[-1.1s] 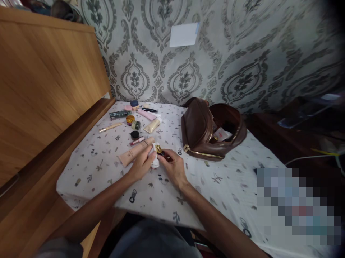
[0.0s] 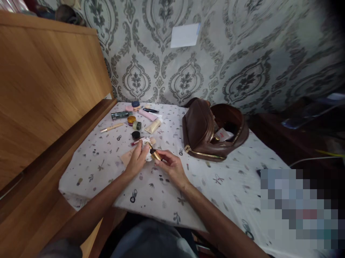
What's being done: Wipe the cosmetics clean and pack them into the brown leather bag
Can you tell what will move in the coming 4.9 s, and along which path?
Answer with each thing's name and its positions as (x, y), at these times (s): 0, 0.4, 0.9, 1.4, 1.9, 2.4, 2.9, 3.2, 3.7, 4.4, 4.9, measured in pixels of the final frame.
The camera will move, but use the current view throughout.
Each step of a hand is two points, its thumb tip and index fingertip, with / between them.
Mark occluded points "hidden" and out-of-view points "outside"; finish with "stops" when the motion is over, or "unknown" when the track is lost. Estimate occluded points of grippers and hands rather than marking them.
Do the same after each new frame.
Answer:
gold and black cosmetic bottle: (154, 153) (157, 147) (152, 152) (161, 148) (160, 154) (162, 159) (164, 157) (165, 156) (219, 156) (235, 127) (219, 136)
white wipe: (148, 153) (153, 152) (149, 160) (155, 152) (154, 156) (157, 161) (158, 164) (158, 162) (194, 163) (212, 143) (210, 145)
left hand: (148, 144)/(150, 144) (157, 150)/(159, 144) (151, 144)/(154, 149) (159, 154)/(159, 143) (159, 154)/(160, 147) (161, 158)/(162, 152) (161, 158)/(161, 156) (162, 159)/(161, 156) (204, 157)/(201, 156) (206, 140)/(213, 137) (203, 141)/(211, 137)
right hand: (155, 161)/(155, 151) (158, 156)/(157, 149) (154, 160)/(153, 152) (156, 158)/(160, 146) (162, 152)/(161, 146) (164, 151)/(169, 156) (168, 149)/(166, 153) (169, 148)/(170, 155) (235, 152)/(230, 153) (237, 123)/(234, 126) (219, 139)/(224, 143)

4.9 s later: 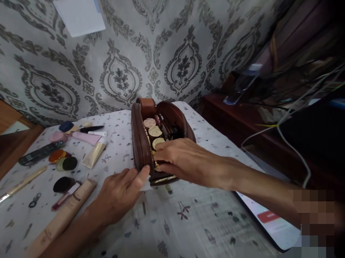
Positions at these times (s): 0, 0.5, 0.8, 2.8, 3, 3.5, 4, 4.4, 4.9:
white wipe: (146, 185) (145, 190) (149, 194) (118, 211) (95, 217) (24, 215) (64, 191) (48, 173) (46, 174)
left hand: (137, 181)/(147, 168) (137, 185)/(150, 167) (140, 186)/(157, 167) (114, 222)/(122, 197) (91, 226)/(98, 202) (13, 206)/(26, 196) (62, 186)/(62, 182) (53, 171)/(50, 164) (50, 165)/(50, 157)
right hand: (158, 167)/(164, 172) (163, 167)/(162, 166) (159, 166)/(163, 170) (143, 168)/(162, 161) unknown

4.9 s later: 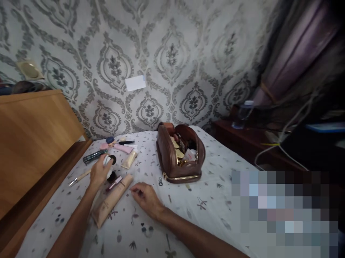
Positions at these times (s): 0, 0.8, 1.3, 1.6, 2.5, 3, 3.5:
white wipe: (107, 165) (151, 191) (136, 196) (139, 200) (133, 204) (139, 206) hidden
green jar with dark lid: (111, 160) (124, 180) (136, 199) (140, 190) (141, 197) (146, 186) (151, 192)
left hand: (112, 159)/(109, 155) (147, 190)/(150, 181) (147, 177)/(148, 177) (142, 174)/(147, 176) (137, 176)/(135, 186) (137, 175)/(147, 192) unknown
right hand: (133, 193)/(128, 190) (140, 198)/(139, 188) (145, 209)/(140, 196) (142, 198)/(139, 183) (137, 206)/(135, 187) (143, 192)/(144, 178) (154, 195)/(147, 180)

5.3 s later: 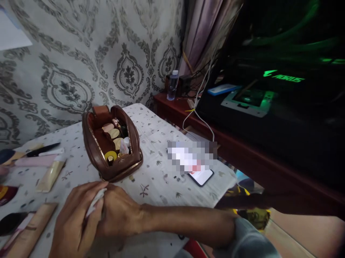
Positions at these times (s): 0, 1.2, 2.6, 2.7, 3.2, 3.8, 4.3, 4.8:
white wipe: hidden (94, 206) (74, 233) (64, 235) outside outside outside (13, 248)
green jar with dark lid: hidden (105, 136) (104, 152) hidden hidden hidden hidden hidden
large peach cosmetic tube: (31, 233) (31, 233) (31, 233) (31, 233) (23, 239) (19, 236) outside outside
pink lip gloss tube: (16, 233) (16, 233) (16, 233) (16, 233) (16, 233) (14, 235) (13, 237) (34, 228)
right hand: (84, 238)/(86, 215) (108, 145)/(105, 136) (103, 123)/(97, 130) (98, 125)/(88, 130) (76, 227)/(65, 243) (47, 231)/(29, 231) (29, 229)/(15, 226) (31, 238)/(26, 236)

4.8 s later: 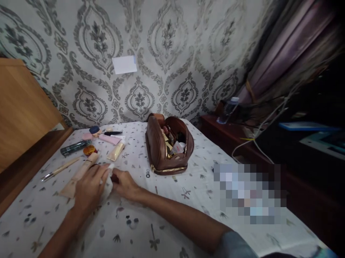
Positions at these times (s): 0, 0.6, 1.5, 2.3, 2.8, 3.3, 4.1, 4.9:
white wipe: (108, 181) (123, 185) (121, 196) (118, 196) (123, 201) (124, 206) (122, 189) (133, 189)
pink lip gloss tube: (111, 178) (133, 179) (130, 184) (130, 183) (131, 184) (130, 189) (136, 182) (138, 183)
left hand: (107, 171)/(109, 166) (129, 181)/(123, 180) (128, 181)/(127, 190) (125, 181)/(127, 186) (129, 184)/(131, 189) (132, 205)/(133, 199) (125, 180)/(124, 175) (131, 188)/(137, 185)
right hand: (109, 183)/(108, 181) (137, 177)/(141, 177) (131, 187)/(131, 180) (133, 184)/(132, 179) (132, 186)/(132, 179) (137, 181)/(137, 172) (138, 178)/(140, 172) (136, 178)/(135, 174)

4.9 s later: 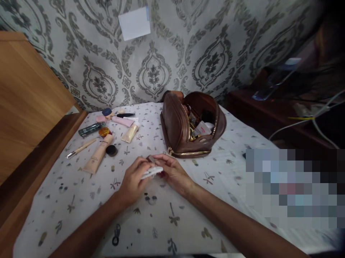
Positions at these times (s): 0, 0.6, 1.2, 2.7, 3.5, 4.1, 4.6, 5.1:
white wipe: (152, 172) (145, 167) (140, 163) (141, 167) (141, 167) (139, 179) (140, 181) (146, 173)
pink lip gloss tube: (157, 166) (154, 172) (152, 173) (153, 173) (152, 176) (152, 181) (149, 176) (155, 162)
left hand: (149, 171)/(156, 168) (146, 164)/(148, 164) (139, 159)/(138, 159) (143, 163)/(143, 161) (143, 162)/(142, 160) (145, 164)/(149, 166) (145, 161)/(149, 165) (154, 172)/(153, 167)
right hand: (155, 161)/(153, 157) (153, 167)/(151, 161) (151, 172)/(147, 162) (154, 168)/(147, 160) (152, 170)/(147, 163) (151, 178)/(147, 178) (149, 177)/(149, 168) (156, 163)/(160, 151)

